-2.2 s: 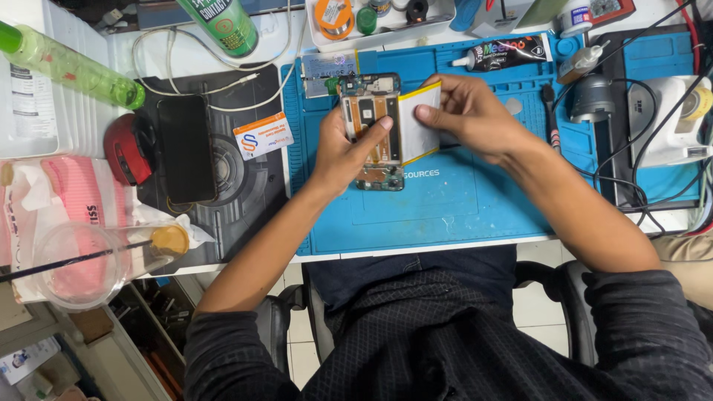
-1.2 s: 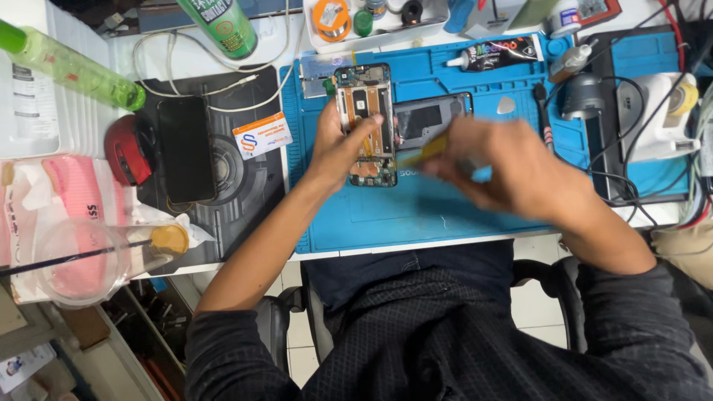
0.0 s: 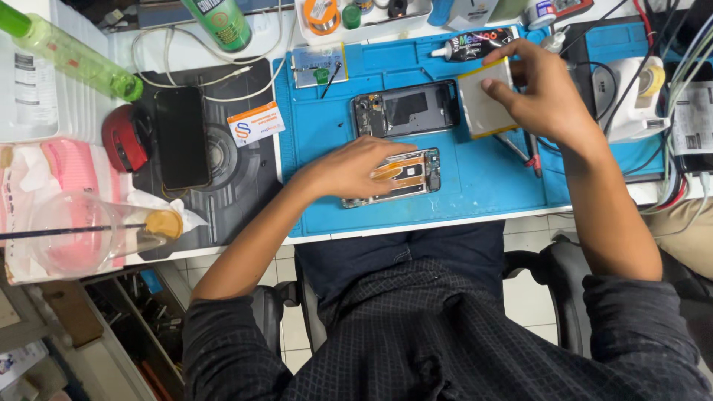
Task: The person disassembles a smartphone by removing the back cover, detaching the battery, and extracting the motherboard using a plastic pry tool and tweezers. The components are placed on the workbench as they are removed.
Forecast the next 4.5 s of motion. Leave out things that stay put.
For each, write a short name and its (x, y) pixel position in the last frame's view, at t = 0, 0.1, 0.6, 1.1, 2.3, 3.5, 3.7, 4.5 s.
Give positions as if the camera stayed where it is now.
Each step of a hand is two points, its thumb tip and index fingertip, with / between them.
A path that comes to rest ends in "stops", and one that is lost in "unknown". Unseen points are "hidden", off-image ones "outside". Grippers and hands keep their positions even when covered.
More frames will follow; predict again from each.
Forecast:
opened smartphone chassis with circuit boards: (391, 178) (395, 175) (403, 173) (409, 169) (416, 165) (408, 145) (407, 151) (408, 152)
silver battery with yellow edges: (487, 99) (474, 96) (429, 98) (421, 101) (429, 92) stops
small black and silver speaker module: (433, 179) (437, 177) (445, 178) (450, 175) (456, 167) (435, 106) (442, 110) (440, 109)
left hand: (392, 189)/(415, 143) (404, 200)/(416, 140) (406, 208)/(419, 142) (413, 196)/(416, 141) (418, 194)/(416, 135) (420, 131)/(418, 129) (421, 136)/(418, 137) (420, 136)/(418, 136)
right hand: (482, 85)/(488, 59) (475, 82)/(480, 56) (449, 87)/(440, 62) (435, 99)/(438, 73) (462, 156)/(460, 135) (445, 119)/(434, 102) (441, 126)/(438, 106) (443, 124)/(440, 103)

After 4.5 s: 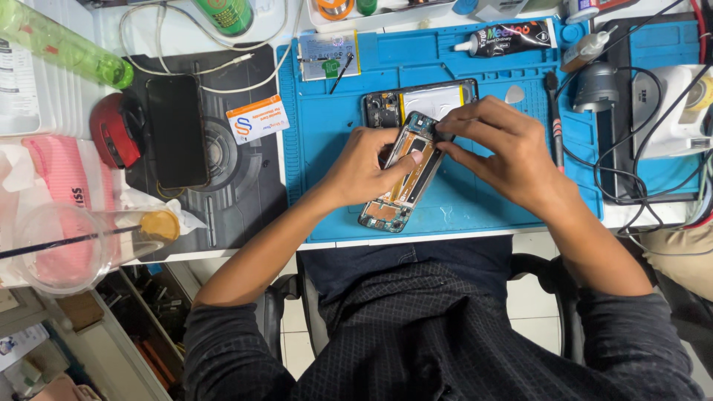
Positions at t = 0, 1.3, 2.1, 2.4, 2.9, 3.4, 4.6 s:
opened smartphone chassis with circuit boards: (404, 172) (411, 177) (418, 185) (414, 180) (412, 173) (405, 181) (413, 146)
small black and silver speaker module: (443, 133) (457, 142) (456, 169) (455, 143) (479, 105) (480, 76) (473, 113)
left hand: (419, 157)/(416, 155) (421, 166)/(412, 169) (422, 183)/(417, 172) (420, 172)/(416, 166) (419, 156)/(422, 154) (413, 159)/(417, 158) (418, 135)/(422, 127)
right hand: (445, 148)/(443, 127) (451, 157)/(471, 123) (450, 180)/(468, 167) (469, 145)/(477, 144) (492, 105)/(483, 110) (491, 66)/(487, 67) (436, 126)/(433, 79)

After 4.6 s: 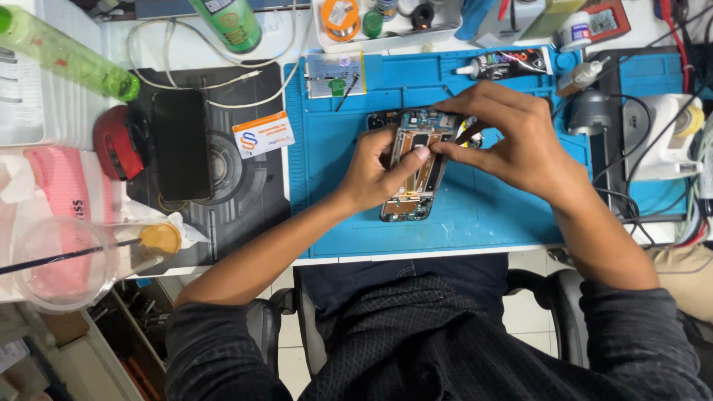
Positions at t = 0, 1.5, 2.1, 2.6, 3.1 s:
opened smartphone chassis with circuit boards: (417, 165) (424, 161) (428, 167) (421, 176) (415, 187)
left hand: (422, 154)/(425, 147) (413, 136)/(422, 121) (428, 150)/(428, 132) (419, 139)/(426, 139) (417, 149)/(417, 161)
right hand: (440, 147)/(439, 103) (449, 130)/(451, 117) (440, 132)/(446, 121) (537, 89)/(543, 93) (610, 2)/(606, 5)

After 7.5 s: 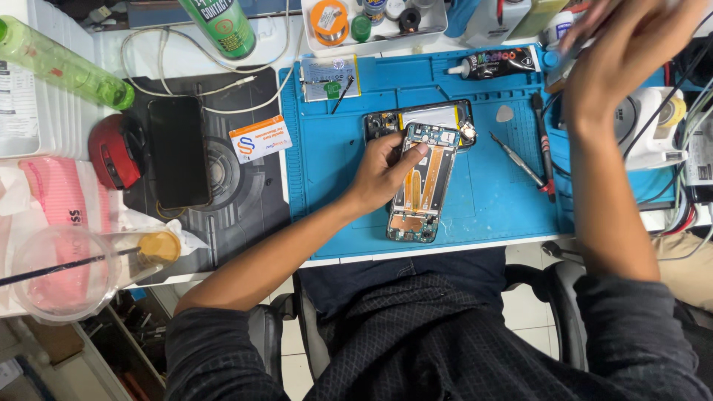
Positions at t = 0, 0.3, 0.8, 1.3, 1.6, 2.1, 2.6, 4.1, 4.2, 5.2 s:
curved metal tweezers: (579, 45) (490, 122) (459, 158) (451, 163) (447, 166) (447, 170) (457, 155) hidden hidden (468, 153)
left hand: (424, 151)/(428, 156) (421, 147)/(428, 148) (423, 150)/(425, 146) (424, 152)/(424, 143) (424, 155)/(422, 147) (427, 158)/(427, 151) (424, 157)/(427, 147) stops
right hand: outside (480, 122)/(480, 111) (446, 152)/(455, 136) (437, 158)/(447, 146) (431, 163)/(443, 149) (435, 163)/(444, 154) (435, 154)/(445, 133) (477, 135)/(491, 118) (467, 144)/(483, 128) (453, 149)/(455, 132)

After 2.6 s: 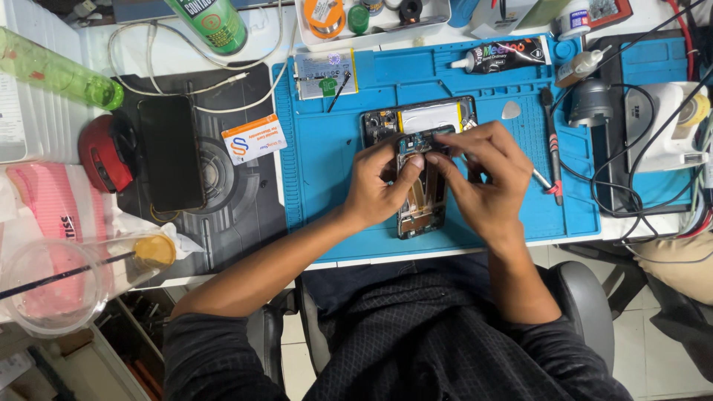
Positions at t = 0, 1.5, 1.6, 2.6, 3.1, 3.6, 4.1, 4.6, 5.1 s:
curved metal tweezers: (455, 159) hidden hidden (466, 158) (460, 153) (456, 142) (456, 145) (455, 144) (455, 155)
right hand: (431, 157)/(442, 136) (476, 138)/(491, 122) (465, 148)/(482, 131) (450, 152)/(451, 136) (452, 149)/(446, 137) (450, 146)/(452, 137) (444, 149)/(445, 138) (445, 142)/(449, 131) (445, 156)/(442, 139)

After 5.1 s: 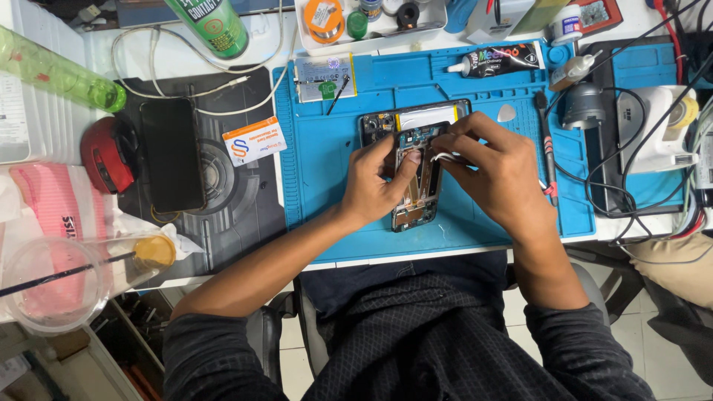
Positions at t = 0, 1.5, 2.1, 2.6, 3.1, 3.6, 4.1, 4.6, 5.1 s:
opened smartphone chassis with circuit boards: (419, 176) (421, 177) (420, 177) (410, 178) stops
curved metal tweezers: (452, 158) (454, 165) (453, 183) (532, 95) (425, 77) (410, 78) (416, 75) stops
right hand: (443, 159)/(439, 142) (446, 157)/(443, 138) (438, 174)/(435, 148) (517, 93)/(520, 76) (416, 79)/(411, 68) (398, 82)/(391, 66) (444, 142)/(442, 132) (431, 151)/(430, 140) (436, 157)/(434, 144)

